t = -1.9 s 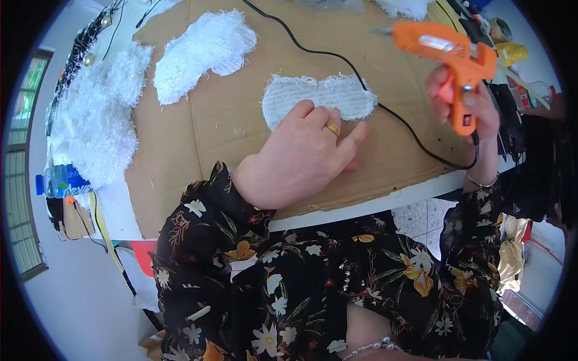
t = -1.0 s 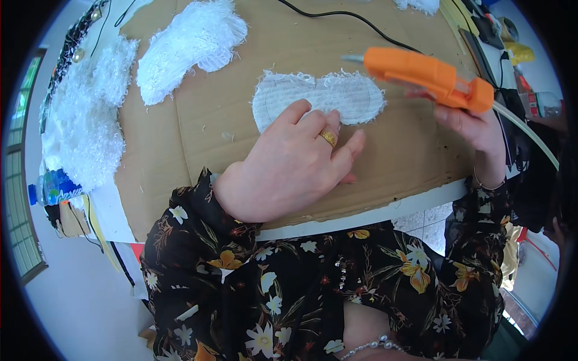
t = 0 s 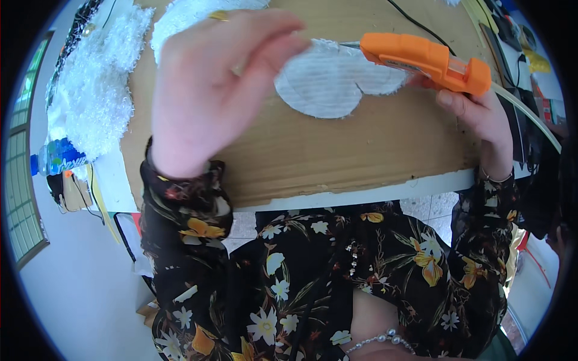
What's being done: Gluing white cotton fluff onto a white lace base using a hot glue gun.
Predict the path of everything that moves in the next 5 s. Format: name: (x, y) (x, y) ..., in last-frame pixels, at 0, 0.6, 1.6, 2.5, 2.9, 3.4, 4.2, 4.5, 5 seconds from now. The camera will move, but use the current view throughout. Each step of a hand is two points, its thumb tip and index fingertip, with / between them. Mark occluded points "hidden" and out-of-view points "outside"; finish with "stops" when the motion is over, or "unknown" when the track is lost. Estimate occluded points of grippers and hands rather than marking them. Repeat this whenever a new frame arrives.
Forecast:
orange hot glue gun: (424, 60) (425, 68) (417, 39) (400, 69) (384, 61) (377, 55) (387, 52) (379, 47) (455, 33)
left hand: (285, 57)/(289, 35) (313, 108)/(318, 88) (324, 130)/(338, 105) (329, 135)/(332, 106) (322, 131)/(328, 112) (333, 146)/(335, 115) (329, 133)/(335, 113) (330, 133)/(335, 116) (344, 132)/(344, 111)
right hand: (437, 97)/(419, 72) (439, 106)/(418, 71) (423, 78)/(403, 53) (413, 110)/(400, 81) (397, 101)/(386, 77) (392, 89)/(385, 74) (401, 83)/(399, 64) (393, 75)/(393, 58) (477, 72)/(444, 46)

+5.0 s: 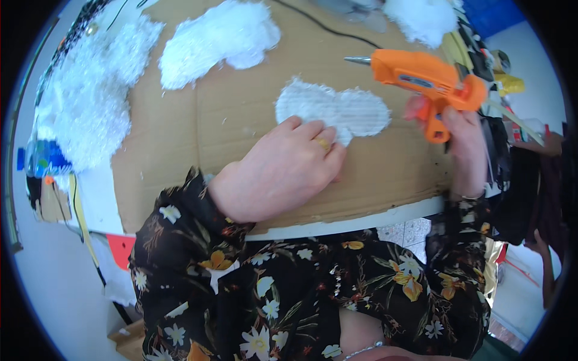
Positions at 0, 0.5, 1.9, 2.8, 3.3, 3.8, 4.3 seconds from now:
orange hot glue gun: (428, 77) (414, 66) (427, 94) (430, 83) (432, 74) stops
left hand: (326, 172)/(326, 152) (316, 173)/(320, 146) (367, 87)/(369, 58) (377, 48)/(388, 42) (427, 78)/(436, 74) (416, 148)/(429, 138) (386, 92)/(392, 94)
right hand: (446, 110)/(417, 88) (410, 83)/(398, 80) (441, 121)/(407, 111) (441, 102)/(407, 99) (450, 82)/(411, 90) (454, 72)/(413, 71) (453, 77)/(406, 83)

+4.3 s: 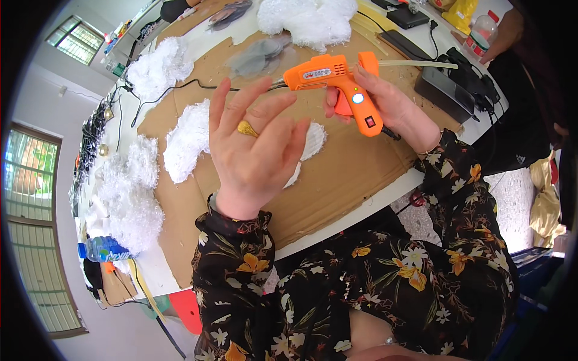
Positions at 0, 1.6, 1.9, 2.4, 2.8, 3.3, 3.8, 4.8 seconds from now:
orange hot glue gun: (337, 75) (327, 102) (325, 110) (326, 111) (338, 114) (331, 89) (330, 89) (326, 97)
left hand: (293, 121)/(290, 122) (301, 121)/(300, 118) (295, 122)/(297, 122) (292, 122)/(302, 108) (301, 124)/(307, 118) (89, 156)/(85, 160) (100, 218)/(90, 200) (266, 301)/(262, 291)
right hand: (355, 61)/(327, 93) (337, 85)/(309, 120) (332, 95)/(305, 126) (330, 98)/(304, 124) (336, 98)/(317, 129) (351, 71)/(329, 111) (358, 67)/(333, 120) (351, 81)/(331, 126)

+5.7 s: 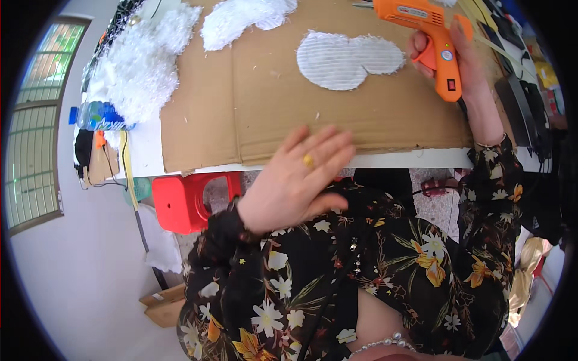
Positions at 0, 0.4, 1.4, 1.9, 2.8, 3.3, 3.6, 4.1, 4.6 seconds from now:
orange hot glue gun: (424, 18) (422, 23) (415, 28) (410, 30) (450, 32) (437, 19) (435, 26) (435, 20) (433, 49)
left hand: (340, 202)/(349, 151) (236, 88)/(243, 63) (319, 59)/(328, 45) (318, 60)/(329, 44) (326, 66)/(335, 42) (332, 71)/(336, 43) (330, 72)/(334, 42) (323, 50)/(316, 36) (339, 117)/(330, 99)
right hand: (457, 22)/(424, 49) (456, 22)/(418, 48) (445, 29)/(407, 53) (436, 31)/(399, 55) (456, 17)/(422, 30) (491, 55)/(452, 52) (437, 17)/(408, 30) (460, 28)/(423, 41) (460, 60)/(422, 69)

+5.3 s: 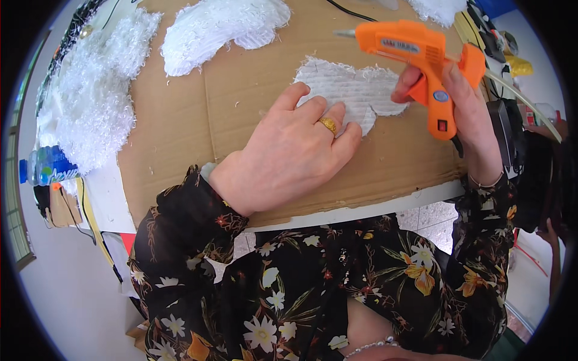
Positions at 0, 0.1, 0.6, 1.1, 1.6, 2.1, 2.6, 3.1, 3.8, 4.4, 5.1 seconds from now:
orange hot glue gun: (420, 49) (416, 39) (392, 22) (395, 26) (394, 19) (418, 82) (404, 79) (397, 77) (395, 78) (408, 81) (413, 81)
left hand: (332, 155)/(344, 128) (337, 153)/(350, 128) (339, 161)/(352, 135) (342, 164)/(355, 136) (348, 171)/(357, 139) (339, 170)/(347, 135) (341, 173)/(347, 138) (339, 175)/(346, 138) (338, 177)/(343, 140) (339, 174)/(342, 138) (341, 171)/(343, 136)
right hand: (442, 65)/(406, 79) (438, 49)/(400, 62) (420, 29)/(378, 43) (431, 28)/(377, 44) (411, 4)/(370, 28) (436, 108)/(412, 103) (411, 105)/(402, 96) (398, 101)/(394, 88) (393, 106)/(391, 88) (405, 105)/(407, 85) (418, 104)/(412, 88)

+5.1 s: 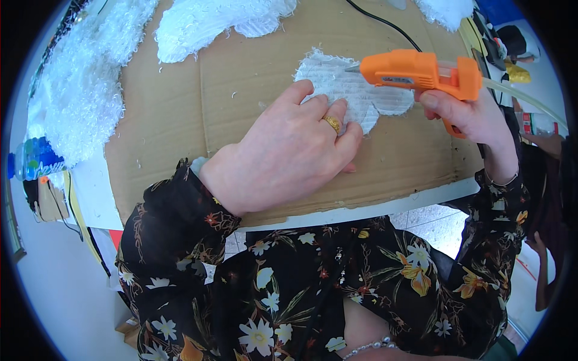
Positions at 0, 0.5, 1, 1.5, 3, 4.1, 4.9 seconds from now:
orange hot glue gun: (418, 72) (404, 67) (393, 62) (411, 69) (422, 75) (446, 81) (450, 90)
right hand: (424, 96)/(416, 80) (401, 94)/(396, 66) (391, 92)/(394, 70) (413, 96)/(410, 73) (420, 99)/(424, 81) (444, 105)/(446, 82) (453, 113)/(458, 94)

